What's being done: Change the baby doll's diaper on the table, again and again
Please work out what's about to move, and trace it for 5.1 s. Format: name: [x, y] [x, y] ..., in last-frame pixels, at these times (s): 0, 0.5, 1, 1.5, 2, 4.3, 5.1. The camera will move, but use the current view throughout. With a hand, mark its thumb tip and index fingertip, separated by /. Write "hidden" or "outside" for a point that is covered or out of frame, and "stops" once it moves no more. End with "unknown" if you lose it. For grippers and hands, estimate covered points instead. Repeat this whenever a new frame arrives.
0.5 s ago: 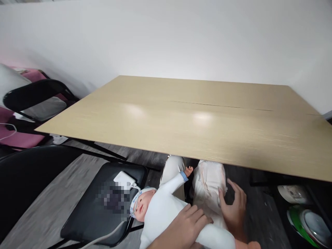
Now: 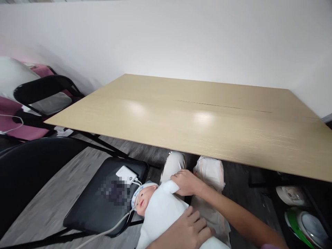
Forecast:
baby doll in white outfit: [174, 223] [198, 230] [207, 183] [202, 155] [201, 127] [202, 100] [202, 100]
white diaper with orange print: [210, 190] [210, 190] [210, 190] [210, 190] [210, 190] [212, 196] [187, 172]
left hand: [207, 240]/[208, 234] [174, 224]/[168, 199] [179, 163]/[180, 150] [178, 141]/[176, 134] [183, 121]/[178, 117] [210, 187]/[206, 189] [190, 173]/[186, 161]
right hand: [174, 190]/[174, 184] [216, 207]/[210, 199] [237, 162]/[238, 160] [230, 146]/[232, 145] [223, 125]/[224, 122] [215, 186]/[212, 184] [201, 166]/[203, 163]

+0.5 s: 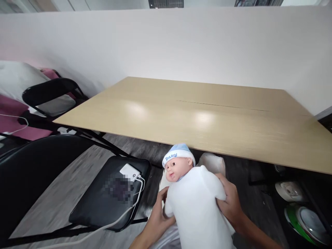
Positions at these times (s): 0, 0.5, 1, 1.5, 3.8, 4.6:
baby doll in white outfit: [200, 214] [208, 173] [202, 149] [201, 125] [202, 100] [202, 100]
white diaper with orange print: [214, 167] [214, 167] [214, 167] [214, 167] [212, 184] [190, 161]
left hand: [178, 213]/[171, 191] [181, 156]/[182, 145] [180, 138]/[177, 131] [184, 119]/[179, 116] [211, 180]/[207, 183] [192, 166]/[188, 156]
right hand: [216, 194]/[211, 187] [235, 154]/[236, 153] [229, 141]/[231, 141] [222, 123]/[223, 120] [215, 179]/[213, 178] [202, 159]/[204, 158]

